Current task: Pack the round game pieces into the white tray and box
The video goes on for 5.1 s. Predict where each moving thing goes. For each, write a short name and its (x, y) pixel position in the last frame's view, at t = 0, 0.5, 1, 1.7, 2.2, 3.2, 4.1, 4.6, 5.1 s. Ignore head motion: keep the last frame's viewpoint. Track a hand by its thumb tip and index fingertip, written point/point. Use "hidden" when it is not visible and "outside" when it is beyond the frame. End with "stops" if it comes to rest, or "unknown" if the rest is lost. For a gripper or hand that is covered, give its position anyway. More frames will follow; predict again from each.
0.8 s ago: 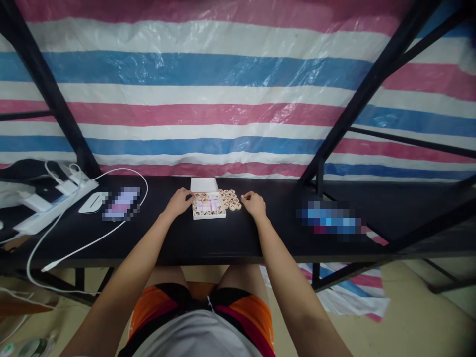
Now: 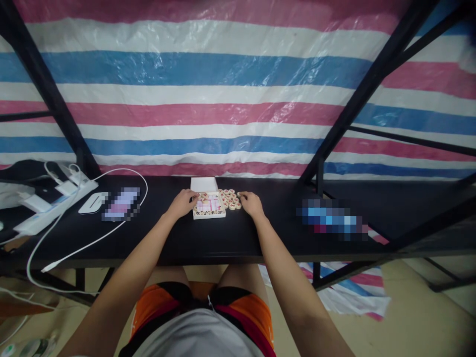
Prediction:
left hand: (198, 198)/(200, 197) (198, 198)/(200, 199) (198, 200)/(198, 200) (210, 203)/(208, 203) (196, 198)/(197, 196) (205, 204)/(208, 202) (204, 204)/(206, 202) (204, 205)/(207, 201) (209, 205)/(208, 204)
right hand: (242, 197)/(238, 194) (241, 197)/(236, 194) (242, 195)/(238, 192) (212, 205)/(206, 200) (248, 198)/(248, 195) (242, 197)/(238, 194) (241, 196)/(236, 193) (242, 196)/(235, 191) (215, 205)/(210, 200)

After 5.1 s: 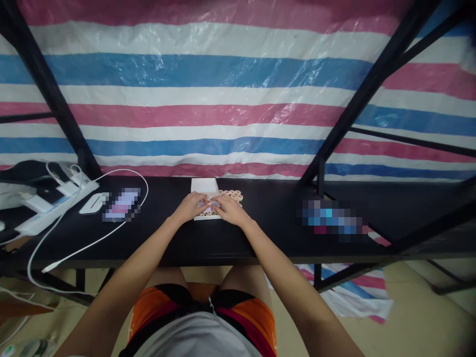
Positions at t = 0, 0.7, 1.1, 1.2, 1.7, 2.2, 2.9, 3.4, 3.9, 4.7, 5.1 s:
left hand: (209, 206)/(208, 205) (205, 202)/(207, 198) (206, 204)/(208, 199) (206, 204)/(207, 198) (204, 204)/(206, 200) (203, 203)/(205, 203) (204, 205)/(206, 204) (211, 207)/(208, 207) (202, 201)/(203, 199) (200, 202)/(202, 201) (208, 209)/(206, 202)
right hand: (216, 206)/(210, 200) (238, 195)/(237, 192) (242, 197)/(244, 199) (242, 197)/(244, 199) (245, 199)/(245, 200) (246, 199)/(242, 199) (232, 198)/(228, 196) (214, 208)/(210, 204) (234, 197)/(231, 192) (248, 199)/(248, 202) (248, 199)/(248, 203)

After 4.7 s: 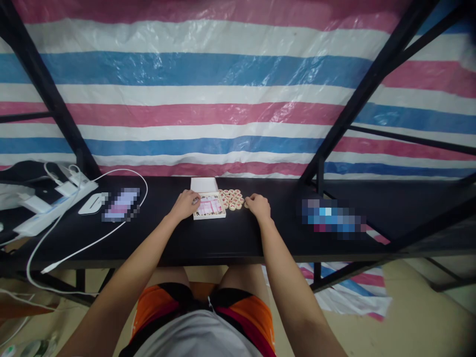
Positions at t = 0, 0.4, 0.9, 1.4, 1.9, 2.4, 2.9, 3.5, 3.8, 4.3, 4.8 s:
folded pink and white game sheet: (208, 205) (208, 205) (208, 205) (208, 205) (209, 207) (208, 206) (211, 204) (209, 202) (205, 194) (192, 190) (198, 191)
left hand: (200, 202)/(202, 201) (207, 209)/(206, 202) (206, 208)/(205, 202) (206, 208)/(205, 202) (197, 202)/(205, 201) (200, 200)/(204, 200) (205, 198)/(206, 199) (208, 199)/(204, 204) (201, 193)/(199, 197) (187, 188)/(189, 191) (192, 191)/(193, 192)
right hand: (247, 199)/(248, 202) (248, 199)/(247, 202) (247, 197)/(247, 200) (247, 194)/(247, 199) (245, 189)/(247, 198) (240, 189)/(241, 195) (215, 202)/(215, 194) (219, 198)/(216, 199) (229, 193)/(226, 194) (246, 191)/(244, 189) (246, 191)/(243, 189)

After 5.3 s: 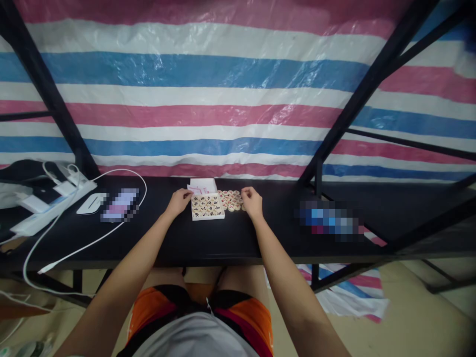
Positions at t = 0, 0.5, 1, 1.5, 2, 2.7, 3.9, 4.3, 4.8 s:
left hand: (192, 194)/(194, 195) (198, 198)/(197, 195) (198, 199)/(197, 194) (198, 201)/(199, 196) (194, 200)/(198, 198) (195, 200)/(198, 199) stops

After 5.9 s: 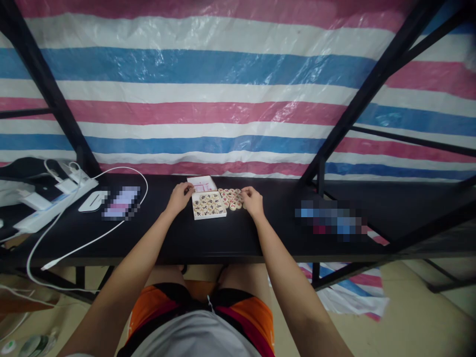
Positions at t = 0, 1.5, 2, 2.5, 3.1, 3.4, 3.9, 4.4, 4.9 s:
left hand: (193, 190)/(194, 190) (192, 194)/(194, 192) (189, 192)/(190, 189) (188, 194)/(190, 189) (202, 203)/(203, 205) (205, 206)/(206, 205) (203, 204)/(206, 203) (202, 202)/(201, 202) (199, 202)/(205, 199)
right hand: (244, 192)/(241, 192) (233, 193)/(233, 190) (228, 200)/(225, 192) (215, 220)/(213, 208) (215, 220)/(210, 214) stops

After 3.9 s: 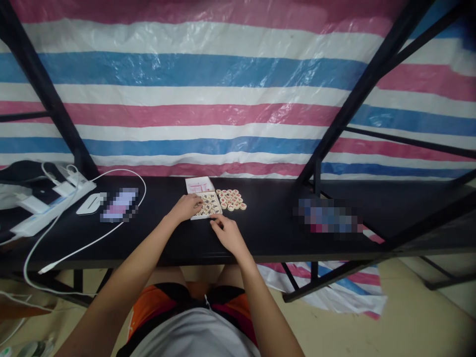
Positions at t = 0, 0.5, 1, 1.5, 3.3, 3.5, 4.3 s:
round wooden game piece: hidden hidden (198, 204) (179, 213) hidden hidden hidden
left hand: (202, 205)/(204, 204) (200, 204)/(199, 204) (197, 203)/(203, 200) (184, 214)/(186, 211) (202, 209)/(206, 209) (196, 207)/(204, 205) (195, 204)/(201, 203)

